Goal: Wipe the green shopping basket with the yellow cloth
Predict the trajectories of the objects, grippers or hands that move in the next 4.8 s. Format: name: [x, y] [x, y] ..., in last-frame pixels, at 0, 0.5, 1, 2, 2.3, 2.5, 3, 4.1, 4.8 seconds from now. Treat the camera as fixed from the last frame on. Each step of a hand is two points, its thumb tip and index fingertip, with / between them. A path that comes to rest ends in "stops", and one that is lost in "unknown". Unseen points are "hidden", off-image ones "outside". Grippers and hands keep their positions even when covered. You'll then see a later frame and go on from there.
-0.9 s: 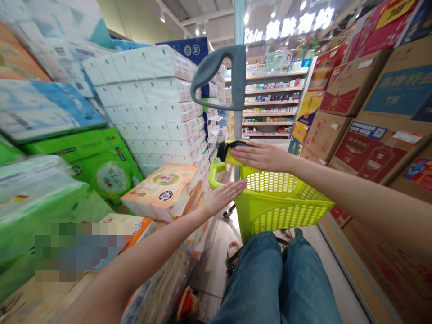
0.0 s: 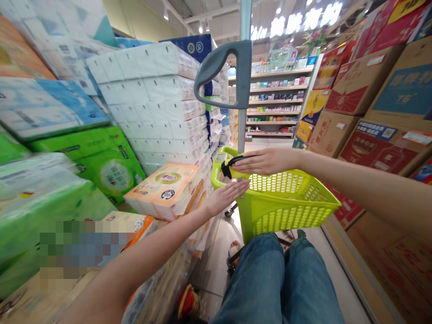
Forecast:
yellow cloth with black trim: [236, 167] [249, 155] [258, 193] [269, 205] [264, 208] [259, 209] [253, 203] [233, 201] [234, 203]
left hand: [231, 193]/[247, 187] [231, 193]/[247, 187] [237, 196]/[249, 188] [242, 210]/[244, 193] [234, 212]/[238, 193] [229, 211]/[233, 192] [223, 206]/[228, 190] [221, 213]/[228, 194] [224, 216]/[229, 197]
right hand: [254, 172]/[237, 176] [261, 162]/[245, 151] [271, 210]/[257, 188] [272, 216]/[265, 197] [269, 219]/[263, 197] [266, 218]/[257, 196] [258, 213]/[251, 193] [237, 216]/[231, 192] [235, 220]/[231, 193]

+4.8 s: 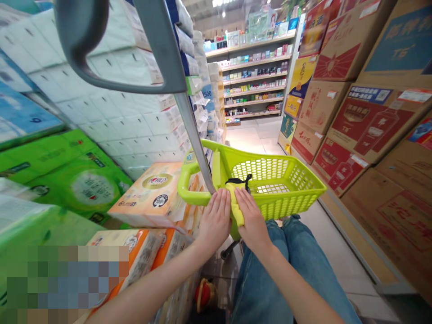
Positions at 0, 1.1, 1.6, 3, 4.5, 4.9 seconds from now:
yellow cloth with black trim: [237, 198] [265, 200] [273, 197] [233, 190] [251, 191] [238, 191]
left hand: [228, 214]/[229, 193] [231, 218]/[232, 196] [230, 216]/[231, 192] [225, 205]/[225, 182] stops
right hand: [241, 216]/[232, 189] [272, 212]/[261, 191] [274, 201]/[267, 190] [239, 205]/[231, 181] [252, 206]/[247, 182] [244, 208]/[236, 183]

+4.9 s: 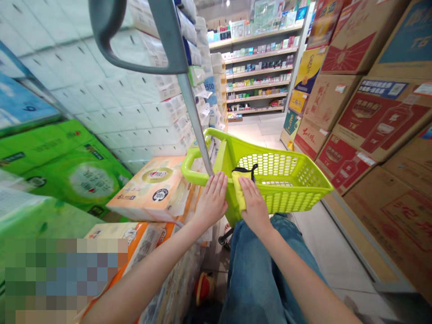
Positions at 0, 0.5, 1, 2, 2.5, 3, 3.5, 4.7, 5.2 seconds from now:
yellow cloth with black trim: [240, 187] [270, 188] [233, 184] [275, 189] [234, 184] [245, 188] [278, 190] [270, 190] [264, 187]
right hand: [247, 204]/[238, 179] [269, 202]/[266, 180] [233, 195]/[231, 175] [274, 200]/[274, 181] [232, 197]/[230, 176] [252, 205]/[244, 179] [282, 206]/[276, 183] [275, 206]/[269, 182] [264, 205]/[261, 180]

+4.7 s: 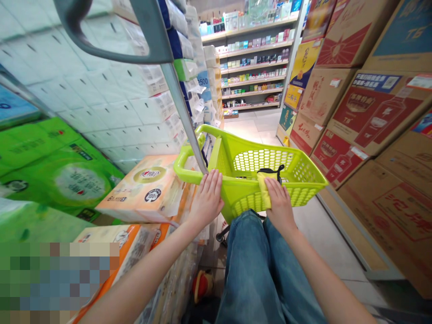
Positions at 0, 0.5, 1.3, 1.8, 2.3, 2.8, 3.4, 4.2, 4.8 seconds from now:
yellow cloth with black trim: [266, 187] [259, 184] [254, 185] [273, 186] [228, 182] [257, 186] [261, 186] [249, 185] [260, 187]
right hand: [271, 203]/[265, 179] [260, 202]/[256, 178] [262, 203]/[252, 178] [274, 202]/[270, 178] [232, 197]/[223, 174] [265, 204]/[254, 179] [261, 203]/[259, 178] [258, 203]/[247, 178] [263, 205]/[257, 178]

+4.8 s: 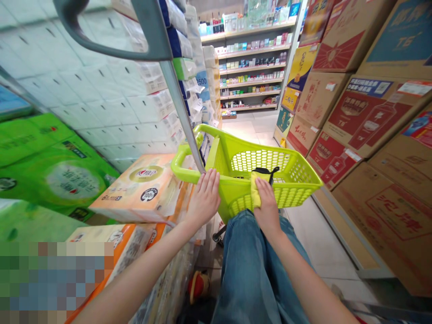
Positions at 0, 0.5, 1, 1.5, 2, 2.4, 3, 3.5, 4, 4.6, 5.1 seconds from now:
yellow cloth with black trim: [257, 186] [226, 183] [269, 188] [236, 183] [238, 185] [275, 189] [225, 181] [243, 186] [274, 188] [226, 182] [265, 187]
right hand: [259, 205]/[254, 178] [232, 202]/[222, 176] [275, 206]/[265, 182] [241, 202]/[233, 176] [246, 204]/[235, 178] [279, 205]/[271, 183] [229, 200]/[221, 174] [252, 204]/[240, 180] [276, 206]/[270, 181] [233, 198]/[223, 173] [270, 205]/[262, 180]

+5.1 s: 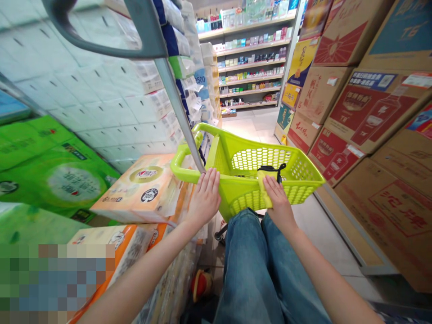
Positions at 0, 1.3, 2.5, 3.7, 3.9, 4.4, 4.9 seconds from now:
yellow cloth with black trim: [266, 185] [276, 185] [274, 186] [267, 185] [274, 186] [227, 183] [275, 187]
right hand: [272, 204]/[263, 178] [279, 203]/[270, 179] [279, 203]/[267, 180] [274, 203]/[262, 180] [278, 201]/[269, 180] [232, 201]/[220, 176] [280, 203]/[269, 181]

